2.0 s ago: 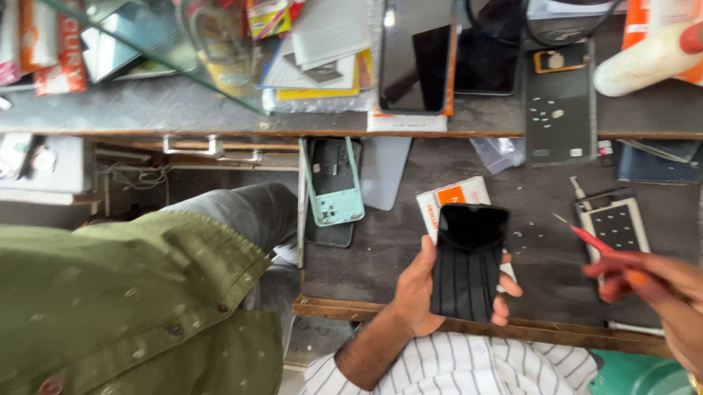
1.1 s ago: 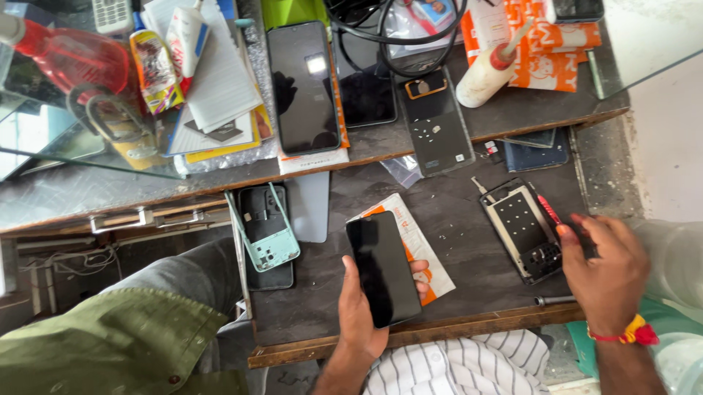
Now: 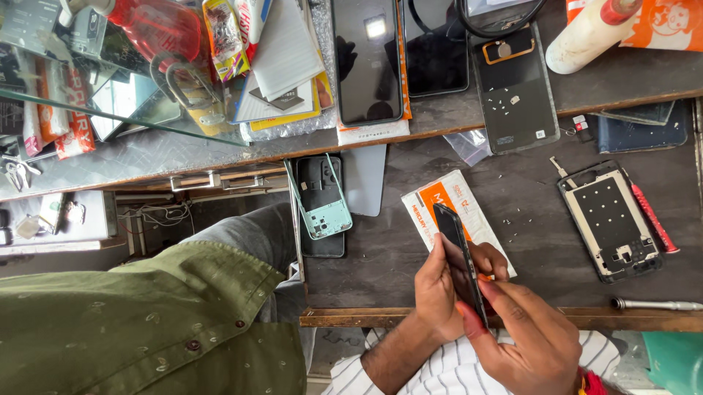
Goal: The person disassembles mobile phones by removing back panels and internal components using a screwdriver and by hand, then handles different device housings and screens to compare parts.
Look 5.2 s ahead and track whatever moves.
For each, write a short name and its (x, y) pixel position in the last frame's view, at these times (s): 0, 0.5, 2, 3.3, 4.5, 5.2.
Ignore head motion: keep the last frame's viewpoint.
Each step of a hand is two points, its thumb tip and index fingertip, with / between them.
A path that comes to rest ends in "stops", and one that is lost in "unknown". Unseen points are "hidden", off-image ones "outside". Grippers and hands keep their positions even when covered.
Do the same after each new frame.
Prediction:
black smartphone with notched screen: (461, 266) (460, 269) (454, 274) (456, 279) (457, 281) (456, 285)
red screwdriver: (652, 216) (652, 216) hidden (517, 261) (517, 262) (518, 271)
left hand: (430, 235)/(484, 267) (455, 249)/(457, 233) (451, 254)/(455, 235) (457, 262)/(458, 239) (461, 269)/(460, 243) (455, 270)/(467, 243)
right hand: (466, 308)/(488, 282) (514, 292)/(527, 269) (650, 281)/(654, 284) (485, 278)/(482, 264) (492, 284)/(484, 277) (485, 291)/(485, 277)

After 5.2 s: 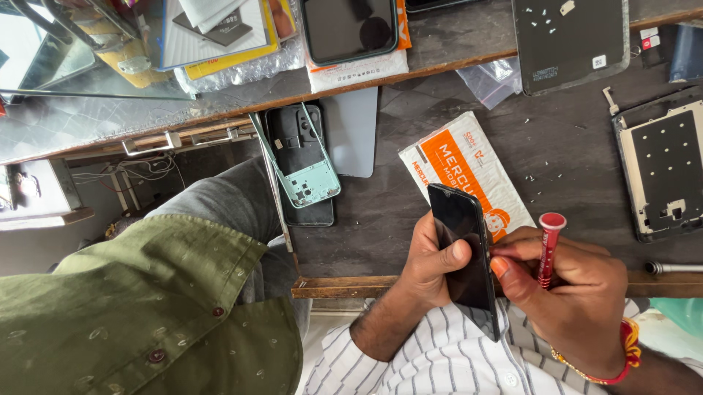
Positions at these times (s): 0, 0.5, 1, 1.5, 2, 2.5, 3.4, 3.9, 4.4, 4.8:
black smartphone with notched screen: (465, 261) (465, 260) (464, 259) (465, 259) (464, 257) (466, 258) (491, 240) (488, 201) (479, 177) (479, 185)
red screwdriver: (548, 258) (550, 257) (542, 250) (542, 248) (538, 245) (545, 247) (573, 209) (579, 153) (587, 114) (588, 108)
left hand: (463, 246)/(479, 207) (466, 247)/(478, 209) (465, 246)/(479, 208) (467, 245)/(478, 208) (473, 248)/(476, 206) (469, 248)/(475, 212) (418, 205)/(471, 181) (409, 160)/(474, 146) (462, 175)/(473, 121) (335, 245)/(403, 186)
right hand: (499, 269)/(501, 250) (502, 266)/(506, 254) (505, 262)/(501, 248) (501, 263)/(501, 246) (507, 264)/(500, 255) (506, 265)/(500, 259) (550, 224)/(545, 227) (555, 176)/(541, 172) (554, 139)/(537, 131) (558, 136)/(536, 125)

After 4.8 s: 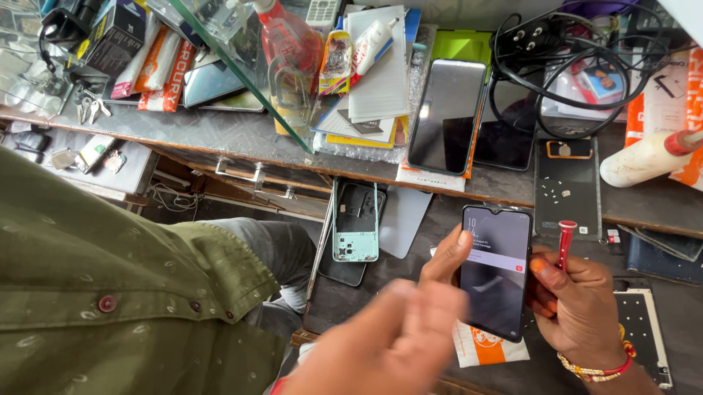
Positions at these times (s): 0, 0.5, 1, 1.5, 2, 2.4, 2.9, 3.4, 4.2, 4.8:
black smartphone with notched screen: (494, 272) (497, 250) (479, 264) (476, 290) (470, 305) (466, 301) (471, 300) (483, 294) (490, 286) (490, 286)
red screwdriver: (564, 253) (568, 252) (595, 351) (587, 360) (579, 352) stops
black and silver phone display frame: (637, 335) (637, 335) (637, 335) (637, 335) (637, 335) (637, 335) (637, 335) (639, 356) (562, 352) (537, 376)
left hand: (404, 267)/(454, 247) (438, 292)/(464, 274) (414, 215)/(505, 244) (418, 242)/(494, 260) (415, 263)/(486, 275) (411, 263)/(480, 273) (427, 265)/(467, 264) (489, 291)/(469, 258) (542, 363)/(519, 299) (533, 357)/(528, 347)
right hand: (545, 265)/(532, 256) (542, 263)/(529, 272) (564, 356)/(567, 342) (563, 371)/(574, 359) (585, 296)/(592, 289) (574, 284)/(582, 283) (649, 355)/outside (628, 381)/outside (592, 390)/outside outside

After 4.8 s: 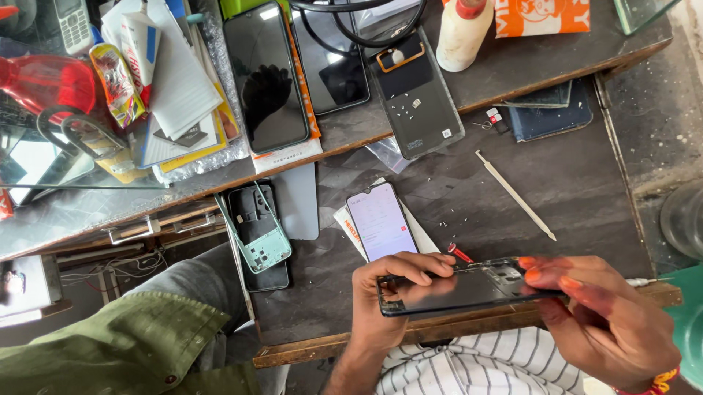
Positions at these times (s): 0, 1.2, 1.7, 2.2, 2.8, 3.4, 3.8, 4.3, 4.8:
red screwdriver: (461, 256) (461, 256) (461, 256) (461, 256) (461, 256) (494, 295) (483, 287) (484, 288) (465, 269)
black and silver phone display frame: (467, 286) (443, 281) (470, 299) (469, 302) (463, 300) (415, 271) (414, 276) (411, 281) (431, 294)
left hand: (433, 287)/(426, 280) (423, 336)/(398, 237) (453, 340)/(423, 295) (433, 332)/(422, 332) (428, 326)/(419, 330) (415, 317)/(367, 259) (418, 324)/(369, 274) (421, 326)/(372, 285) (433, 340)/(393, 281)
right hand: (544, 294)/(566, 267) (508, 338)/(526, 318) (521, 281)/(529, 254) (520, 298)/(529, 274) (510, 295)/(522, 272) (503, 299)/(511, 298) (486, 311)/(469, 301) (486, 311)/(470, 298) (522, 262)/(521, 251)

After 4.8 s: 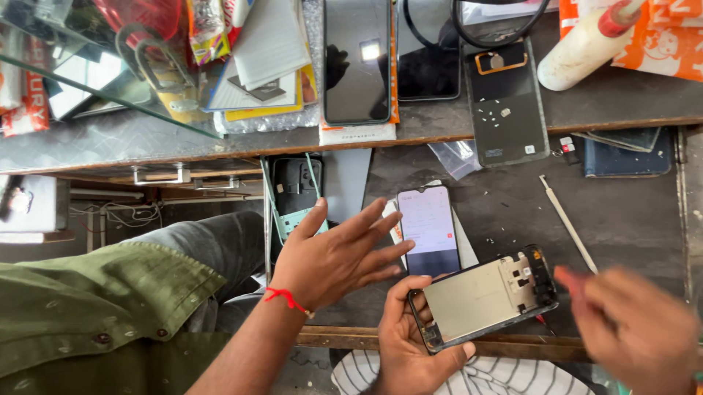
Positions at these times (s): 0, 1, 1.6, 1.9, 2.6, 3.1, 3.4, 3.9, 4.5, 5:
black and silver phone display frame: (483, 300) (498, 328) (507, 338) (504, 344) stops
left hand: (468, 346)/(431, 279) (475, 373)/(445, 296) (477, 387)/(449, 292) (476, 394)/(449, 296) (480, 393)/(453, 302) (476, 393)/(449, 303) stops
right hand: (570, 288)/(573, 278) (508, 210)/(514, 201) (555, 286)/(549, 272) (556, 301)/(546, 286) (556, 306)/(545, 294) (523, 310)/(524, 287) (524, 316)/(524, 296) (527, 319)/(529, 290) (538, 320)/(537, 291) (520, 322)/(511, 287)

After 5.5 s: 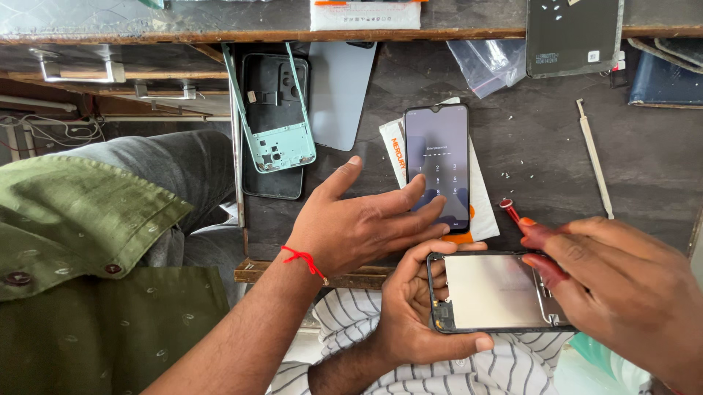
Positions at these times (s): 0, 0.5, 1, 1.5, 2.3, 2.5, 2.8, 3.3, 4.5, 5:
right hand: (533, 267)/(534, 231) (531, 263)/(527, 240) (542, 252)/(543, 238) (522, 270)/(526, 254) (517, 263)/(525, 248) (526, 270)/(534, 254) (541, 261)/(548, 244) (532, 268)/(542, 251) (535, 266)/(533, 248) (527, 270)/(533, 255)

